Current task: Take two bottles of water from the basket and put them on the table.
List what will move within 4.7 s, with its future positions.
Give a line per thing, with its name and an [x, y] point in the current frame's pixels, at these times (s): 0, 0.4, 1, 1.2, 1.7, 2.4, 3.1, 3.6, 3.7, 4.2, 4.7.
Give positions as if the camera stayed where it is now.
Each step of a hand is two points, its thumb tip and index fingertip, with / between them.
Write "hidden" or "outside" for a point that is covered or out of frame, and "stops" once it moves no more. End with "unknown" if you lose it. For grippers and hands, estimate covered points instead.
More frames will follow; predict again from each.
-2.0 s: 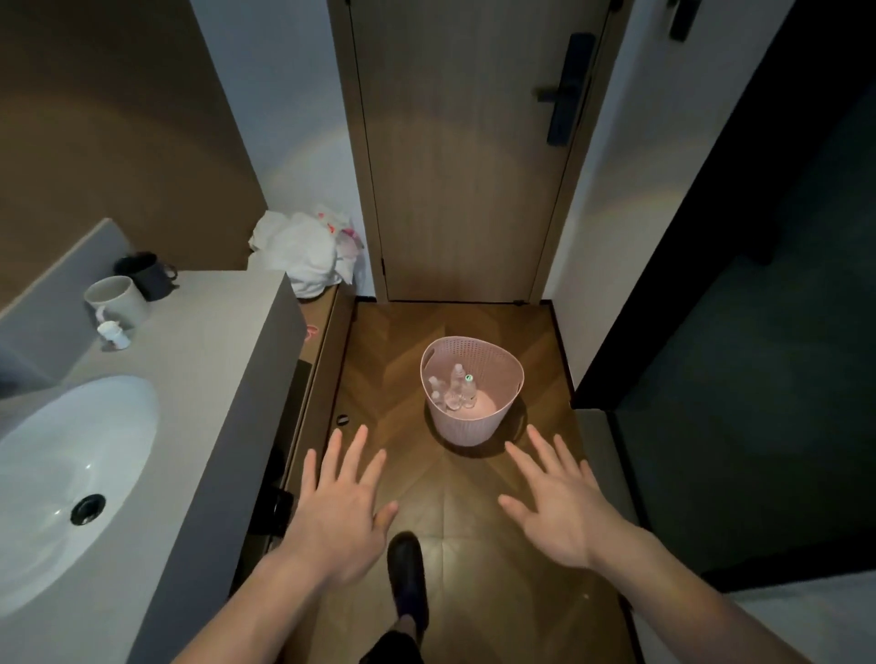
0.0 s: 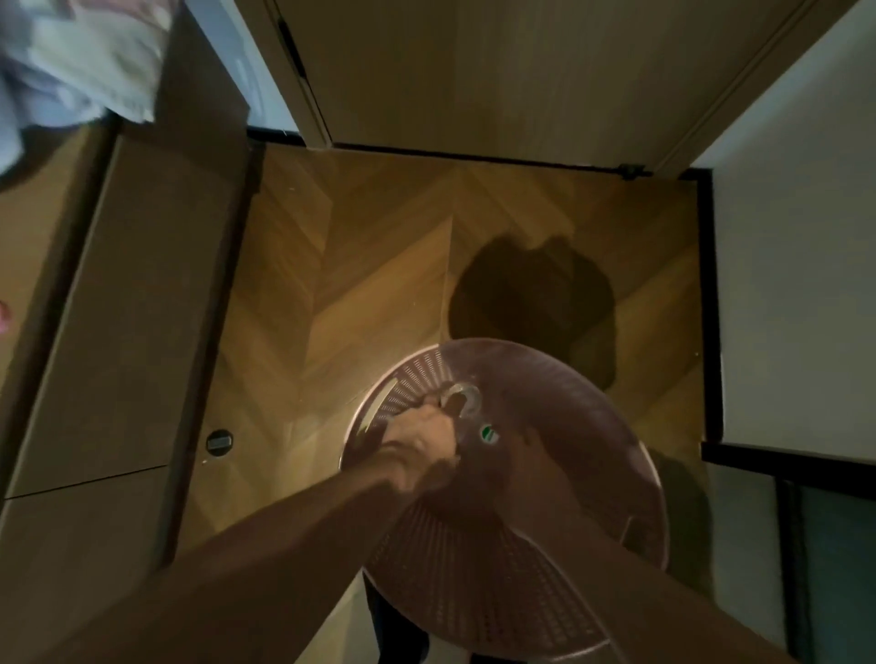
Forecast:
clear water bottle with white cap: [460, 403] [455, 428] [436, 540] hidden hidden hidden hidden hidden hidden hidden hidden
water bottle with white and green cap: [489, 435] [488, 436] [555, 584] outside hidden hidden hidden hidden hidden hidden hidden
left hand: [451, 444]/[447, 415] [466, 409]/[472, 395] [424, 618]/[422, 490] unknown
right hand: [489, 487]/[501, 437] [489, 455]/[485, 442] [556, 628]/[552, 595] outside unknown

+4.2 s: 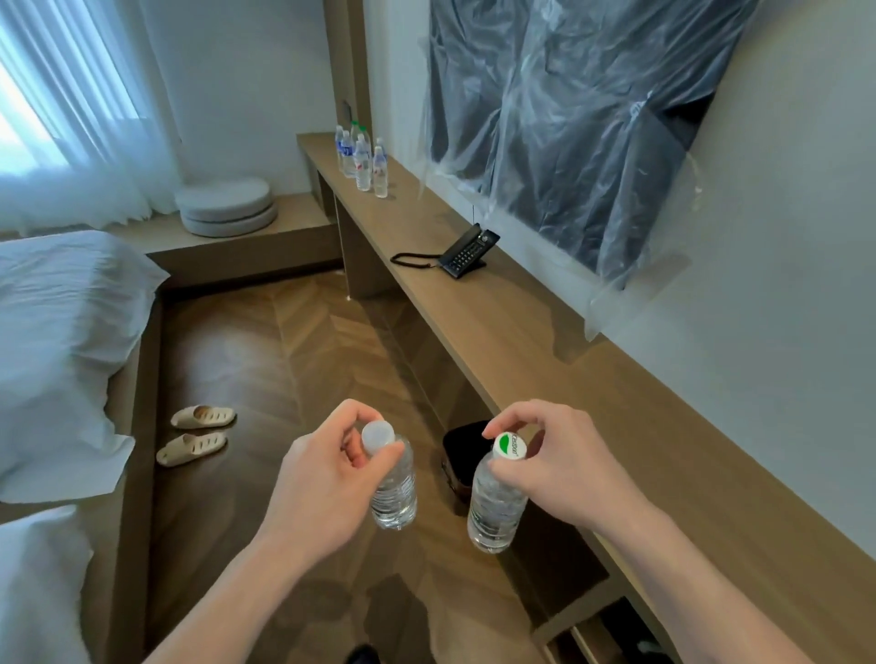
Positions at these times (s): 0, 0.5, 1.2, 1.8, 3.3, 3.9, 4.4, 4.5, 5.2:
clear water bottle with white cap: [390, 479] [293, 332] [305, 200] [279, 151] [349, 137] [354, 136] [351, 135] [350, 135] [330, 118]
water bottle with white and green cap: [498, 496] [405, 374] [380, 250] [357, 203] [395, 170] [392, 182] [390, 174] stops
left hand: [397, 443]/[380, 435] [312, 314]/[297, 310] [306, 194]/[298, 190] [287, 153]/[281, 150] [355, 142]/[353, 141] [361, 150]/[361, 148] [355, 151]/[360, 149] [354, 150]/[361, 147] [361, 161]/[379, 154]
right hand: [493, 463]/[488, 445] [386, 330]/[386, 314] [364, 211]/[363, 201] [341, 168]/[344, 159] [388, 144]/[389, 139] [386, 157]/[387, 153] [378, 151]/[390, 145] [375, 149]/[387, 143] [351, 174]/[375, 176]

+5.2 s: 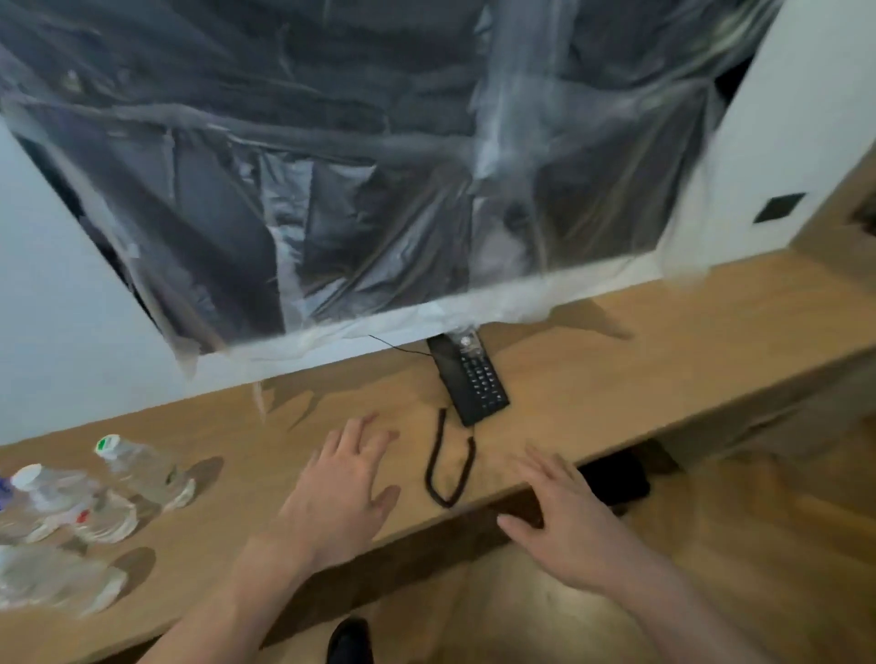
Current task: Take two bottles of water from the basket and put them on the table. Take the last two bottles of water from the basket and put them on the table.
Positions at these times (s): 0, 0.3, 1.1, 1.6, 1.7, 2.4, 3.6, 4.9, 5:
left hand: [405, 477]/[402, 419] [609, 486]/[613, 418] outside outside outside outside outside outside outside
right hand: [498, 506]/[505, 442] [729, 555]/[748, 496] outside outside outside outside outside outside outside

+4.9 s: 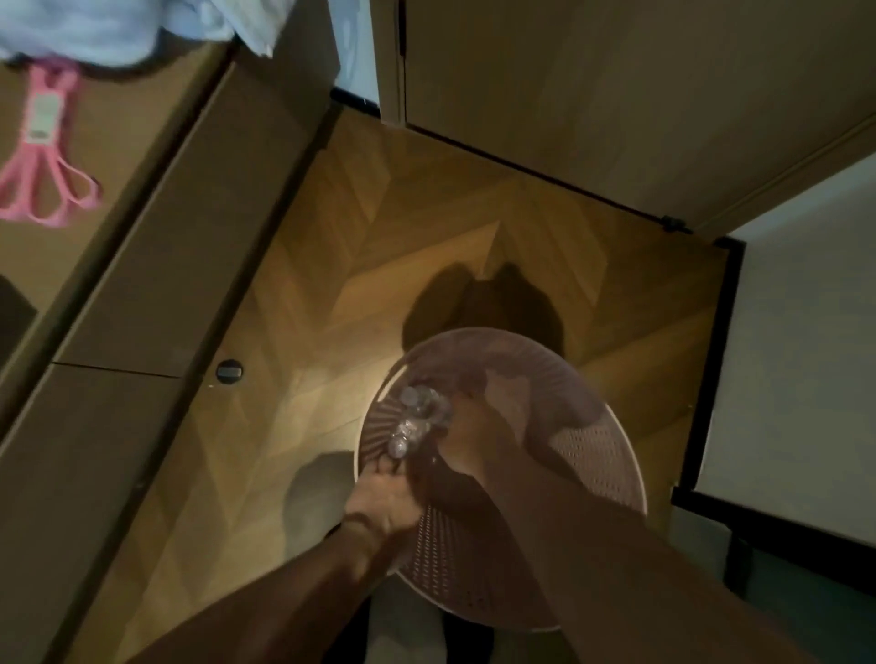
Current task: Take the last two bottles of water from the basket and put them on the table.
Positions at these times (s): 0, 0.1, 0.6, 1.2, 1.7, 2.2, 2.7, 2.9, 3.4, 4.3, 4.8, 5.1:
clear ribbed water bottle with white cap: [405, 438] [405, 438] [410, 432] [414, 555] hidden hidden hidden hidden hidden hidden hidden hidden
clear ribbed water bottle with white cap: [422, 403] [422, 403] [430, 400] [534, 470] hidden hidden hidden hidden hidden hidden hidden hidden
left hand: [425, 490]/[433, 441] [420, 484]/[425, 443] [406, 481]/[406, 457] [411, 621]/[424, 580] unknown
right hand: [441, 433]/[445, 403] [424, 423]/[425, 403] [436, 408]/[433, 388] [544, 480]/[544, 481] unknown

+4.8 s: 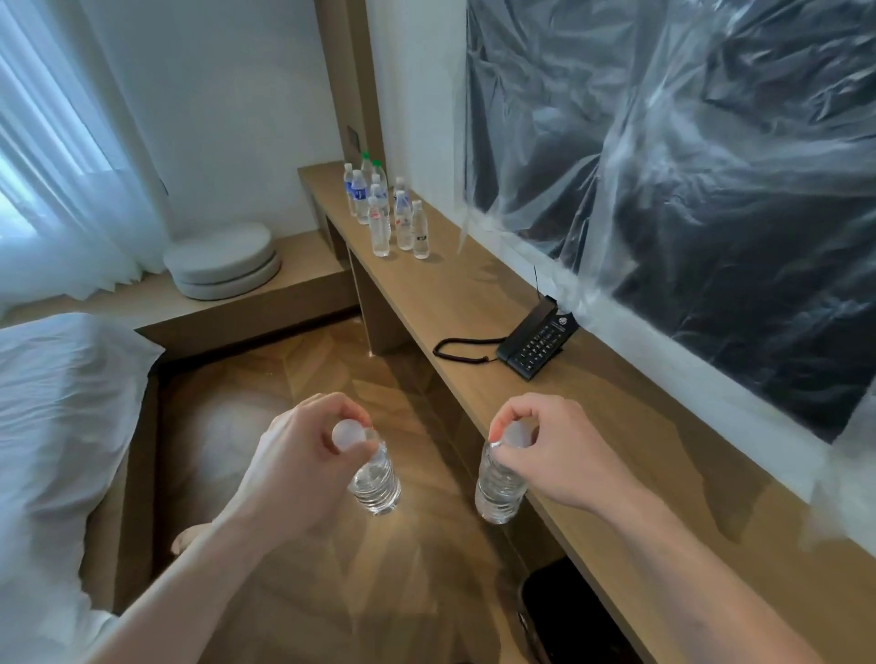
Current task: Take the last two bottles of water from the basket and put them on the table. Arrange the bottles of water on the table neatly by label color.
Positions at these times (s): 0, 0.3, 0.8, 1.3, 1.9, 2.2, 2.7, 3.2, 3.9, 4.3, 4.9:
clear ribbed water bottle with white cap: [368, 470] [351, 392] [309, 294] [322, 246] [375, 221] [389, 226] stops
clear ribbed water bottle with white cap: [502, 476] [463, 396] [388, 302] [380, 260] [407, 228] [407, 234] stops
water bottle with green cap: [367, 168] [367, 168] [367, 168] [367, 168] [367, 168] [367, 168] [367, 168] [367, 168] [362, 166] [369, 179] [389, 169]
left hand: [375, 445]/[369, 434] [352, 348]/[347, 337] [309, 266]/[306, 258] [326, 216]/[323, 211] [376, 203]/[377, 197] [387, 209]/[391, 206] [385, 211]/[398, 209] [349, 147]/[355, 143] [359, 145]/[363, 145] [369, 159]/[372, 158] [391, 150]/[390, 149]
right hand: [498, 454]/[493, 448] [457, 360]/[449, 353] [376, 271]/[378, 265] [373, 228]/[371, 224] [400, 207]/[398, 202] [404, 212]/[401, 207] [397, 215]/[398, 206] [382, 164]/[386, 155] [368, 147]/[377, 144] [371, 165]/[381, 168] [392, 165]/[390, 162]

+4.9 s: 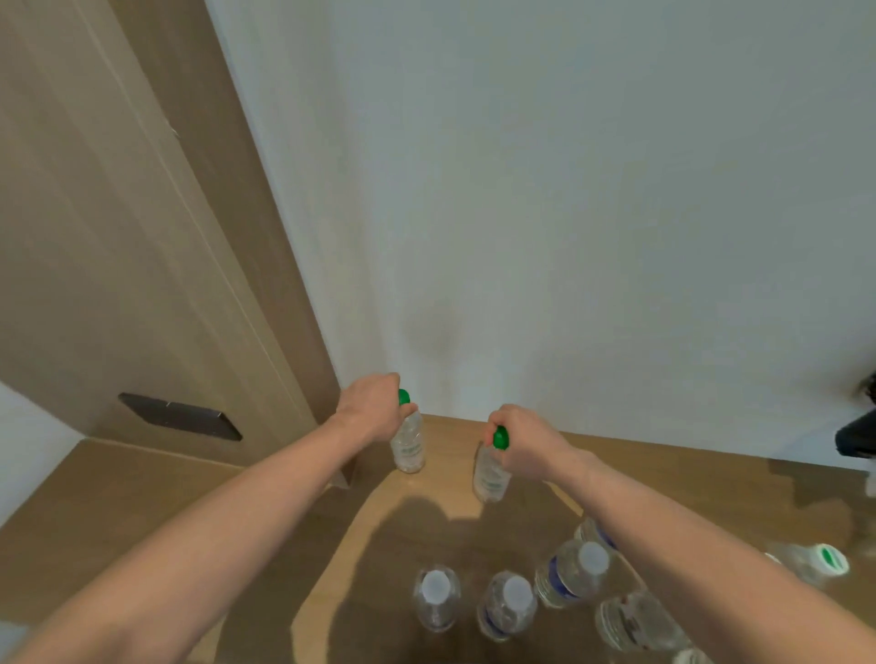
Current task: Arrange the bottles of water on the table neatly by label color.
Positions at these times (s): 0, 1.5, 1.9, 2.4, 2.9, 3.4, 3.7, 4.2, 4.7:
water bottle with green cap: [407, 434] [398, 400] [395, 391] stops
water bottle with green cap: [493, 465] [427, 403] [426, 399] [425, 392] stops
water bottle with blue label: [437, 598] [437, 598] [437, 598] [437, 598] [437, 597] [444, 592] [442, 561] [463, 432] [461, 415]
water bottle with blue label: [506, 605] [506, 605] [506, 605] [506, 605] [506, 606] [503, 604] [504, 567] [528, 449] [515, 433]
left hand: [417, 401]/[392, 394] [400, 368]/[388, 367] [401, 377]/[380, 354] [439, 549]/[442, 507] [447, 584]/[458, 568] [448, 570]/[456, 546] [462, 536]/[463, 514] [470, 405]/[475, 388] [462, 388]/[472, 377]
right hand: [501, 451]/[490, 448] [428, 373]/[421, 367] [430, 376]/[425, 353] [556, 550]/[543, 514] [514, 616]/[503, 571] [511, 608]/[502, 585] [517, 554]/[515, 539] [534, 425]/[532, 406] [525, 411]/[518, 398]

